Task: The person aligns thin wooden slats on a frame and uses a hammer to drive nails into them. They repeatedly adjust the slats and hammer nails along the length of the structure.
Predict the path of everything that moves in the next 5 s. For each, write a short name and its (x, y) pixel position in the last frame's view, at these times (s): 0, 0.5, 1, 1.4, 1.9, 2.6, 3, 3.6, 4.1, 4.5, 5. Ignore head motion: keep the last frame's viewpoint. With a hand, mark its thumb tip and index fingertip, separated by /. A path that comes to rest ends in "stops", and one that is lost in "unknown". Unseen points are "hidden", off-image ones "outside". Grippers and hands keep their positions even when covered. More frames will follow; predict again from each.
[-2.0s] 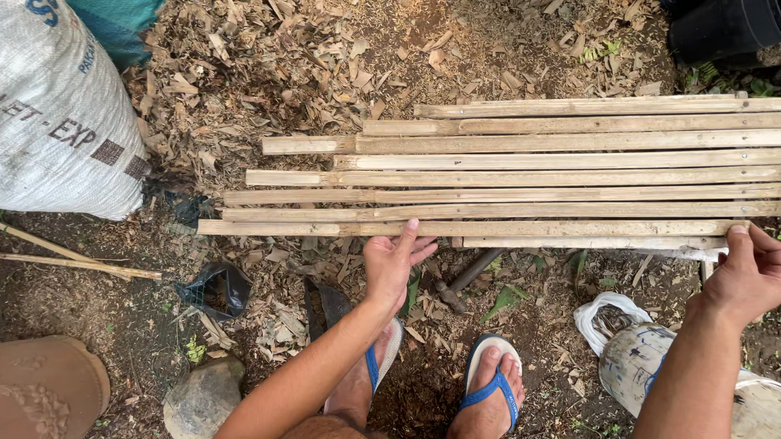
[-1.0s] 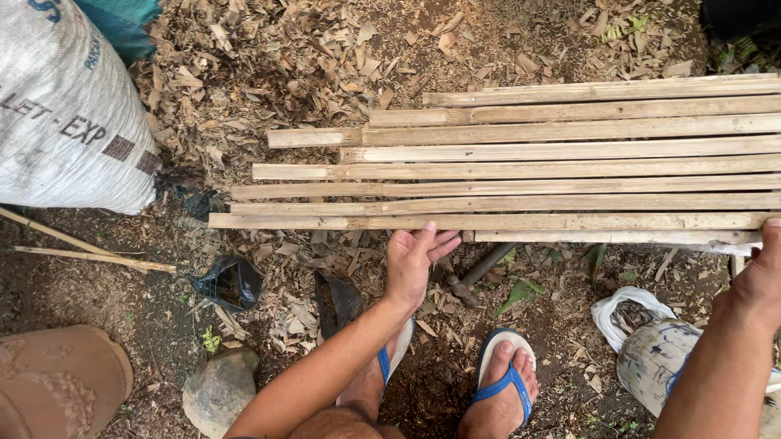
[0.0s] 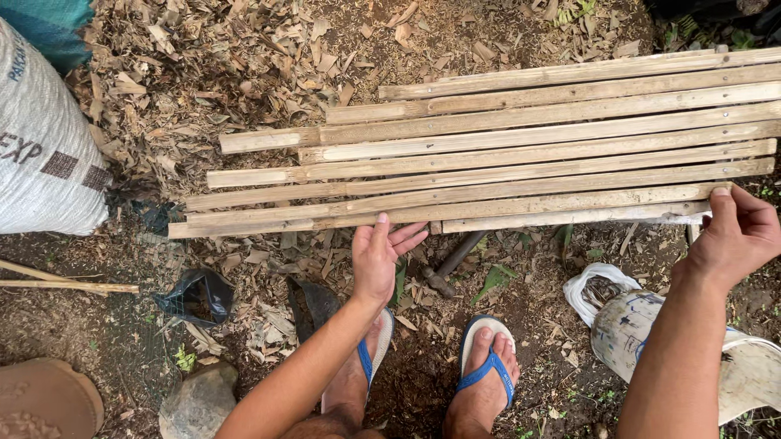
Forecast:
long bamboo slat: (449, 212) (438, 213) (427, 213) (440, 209) (445, 215) (437, 210) (438, 206) (454, 204) (457, 206) (458, 204) (464, 205)
left hand: (380, 215)/(386, 229) (378, 216)/(388, 224) (372, 217)/(379, 237) (430, 258)/(423, 240) (451, 242)/(442, 195) (435, 236)/(432, 192) (436, 240)/(446, 199) (431, 234)/(443, 198) (432, 237)/(440, 199) stops
right hand: (716, 193)/(732, 190) (716, 189)/(726, 188) (713, 187)/(722, 186) (708, 187)/(721, 185) (712, 190)/(727, 185) (705, 181)/(716, 178) (696, 181)/(705, 180) (704, 196)/(700, 182) (700, 189)/(699, 184) (703, 180)/(702, 180) (778, 308)/outside

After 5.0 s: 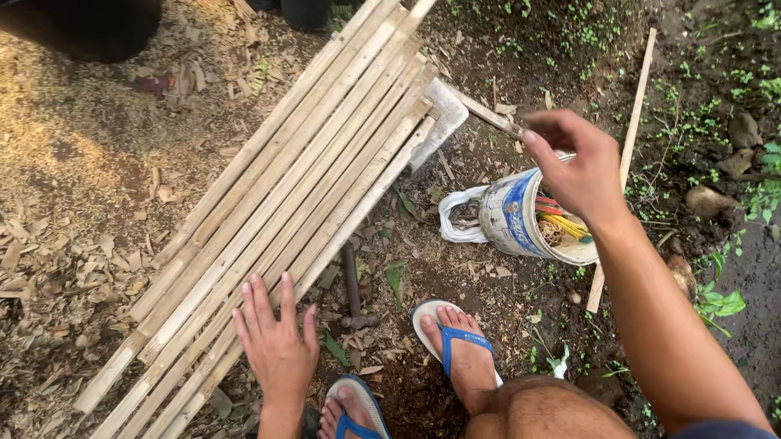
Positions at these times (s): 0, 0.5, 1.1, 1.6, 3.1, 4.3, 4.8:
long bamboo slat: (300, 267) (336, 193) stops
broken white and blue bucket: (541, 217) (541, 217) (564, 210) (557, 214) stops
left hand: (312, 306)/(284, 274) (324, 313)/(300, 254) (545, 249)/(489, 213) (547, 261)/(492, 222) (540, 271)/(488, 222) stops
right hand: (527, 142)/(529, 125) (589, 221)/(607, 208) (558, 217)/(556, 210) (530, 231)/(525, 222) (537, 235)/(528, 231) (522, 231)/(501, 216) (535, 236)/(523, 228)

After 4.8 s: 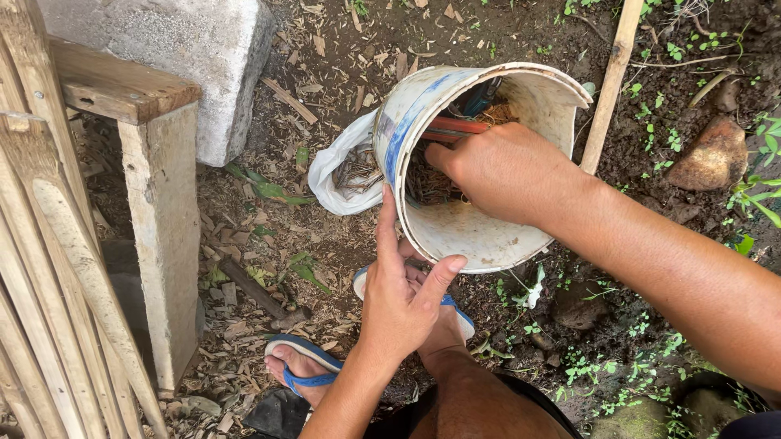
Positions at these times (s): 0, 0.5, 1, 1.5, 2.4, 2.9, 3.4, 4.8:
tangle of twine: (500, 118) (500, 118) (500, 118) (500, 118) (500, 118) (500, 118) (468, 185) (468, 191)
right hand: (467, 176)/(448, 163) (467, 186)/(454, 175) (429, 173)/(425, 165) (450, 167)/(439, 161) (493, 176)/(490, 173) (486, 171)/(484, 168) (481, 193)/(473, 182) (626, 159)/(634, 150)

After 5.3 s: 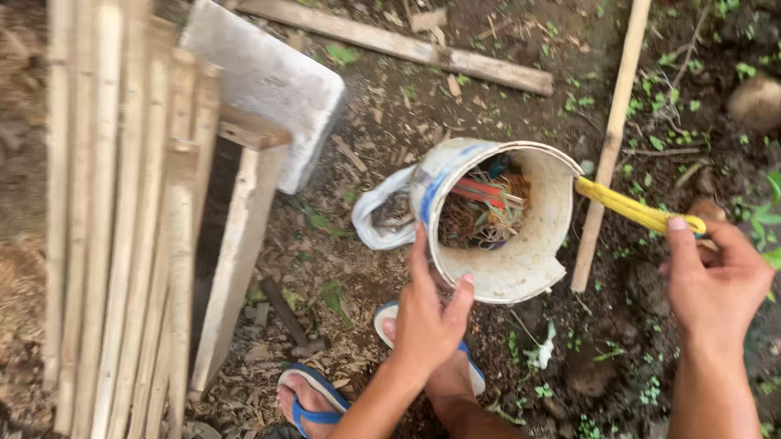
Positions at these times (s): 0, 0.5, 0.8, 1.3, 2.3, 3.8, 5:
broken white and blue bucket: (495, 219) (467, 210) (427, 194) (474, 226) (481, 227) (480, 226) (472, 227)
yellow utility knife: (637, 210) (638, 205) (560, 203) (553, 219) stops
red and blue hand tools: (481, 191) (481, 191) (481, 191) (443, 193) (556, 231) (575, 280) hidden
tangle of twine: (500, 219) (500, 219) (500, 219) (500, 219) (500, 219) (500, 219) (677, 260)
left hand: (469, 274)/(418, 218) (422, 266)/(417, 230) (382, 269)/(376, 229) (433, 280)/(389, 224) stops
right hand: (681, 226)/(685, 230) (681, 241)/(665, 242) (596, 234)/(591, 231) (458, 208)/(470, 170) (552, 253)/(555, 222) (569, 303)/(569, 261) outside

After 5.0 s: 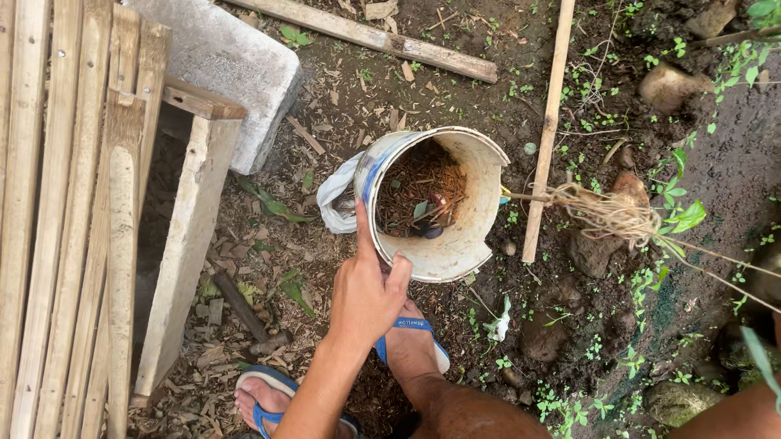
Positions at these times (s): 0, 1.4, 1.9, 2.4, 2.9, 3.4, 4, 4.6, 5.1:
broken white and blue bucket: (431, 204) (429, 206) (436, 206) (439, 203) (441, 203) (443, 194) (444, 187) (447, 188) (436, 194)
left hand: (399, 260)/(348, 203) (391, 261)/(352, 199) (397, 263)/(348, 203) (400, 264)/(350, 205) (401, 265)/(350, 204) (413, 262)/(355, 199) (422, 263)/(361, 199) (423, 264)/(363, 201) (419, 263)/(377, 210)
right hand: outside/(777, 301) (529, 183)/(535, 168) (516, 161)/(516, 157) (523, 156)/(526, 156) (527, 159)/(523, 138) (437, 179)/(422, 171) (442, 171)/(443, 162) (440, 170)/(434, 162) (455, 218)/(455, 218)

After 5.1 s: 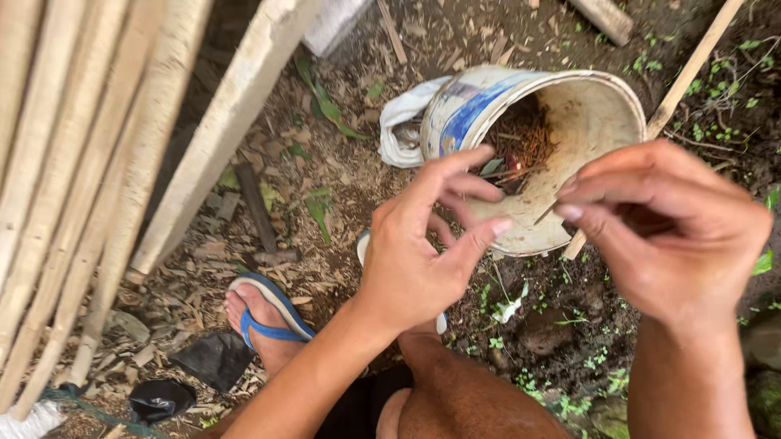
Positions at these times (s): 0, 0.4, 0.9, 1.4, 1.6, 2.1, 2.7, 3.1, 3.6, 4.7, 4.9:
long bamboo slat: (149, 134) (149, 134) (149, 134) (149, 134) (149, 134) (149, 134) (163, 208) (171, 209) (188, 195) (180, 191) (226, 184)
hammer: (261, 217) (261, 217) (261, 217) (272, 243) (275, 252) (397, 212) outside outside outside outside hidden
small nail: (547, 212) (502, 195) (388, 214) (132, 188) (167, 197) (165, 80) outside outside outside outside outside
left hand: (500, 226)/(473, 149) (478, 249)/(476, 177) (380, 220)/(386, 205) (137, 205)/(132, 187) (167, 214)/(163, 194) (179, 95)/(174, 86) outside outside outside outside outside
right hand: (570, 189)/(576, 188) (535, 209)/(549, 172) (393, 211)/(383, 187) (285, 238)/(240, 224) (285, 234)/(258, 221) (410, 223)/(395, 196) outside outside outside outside outside

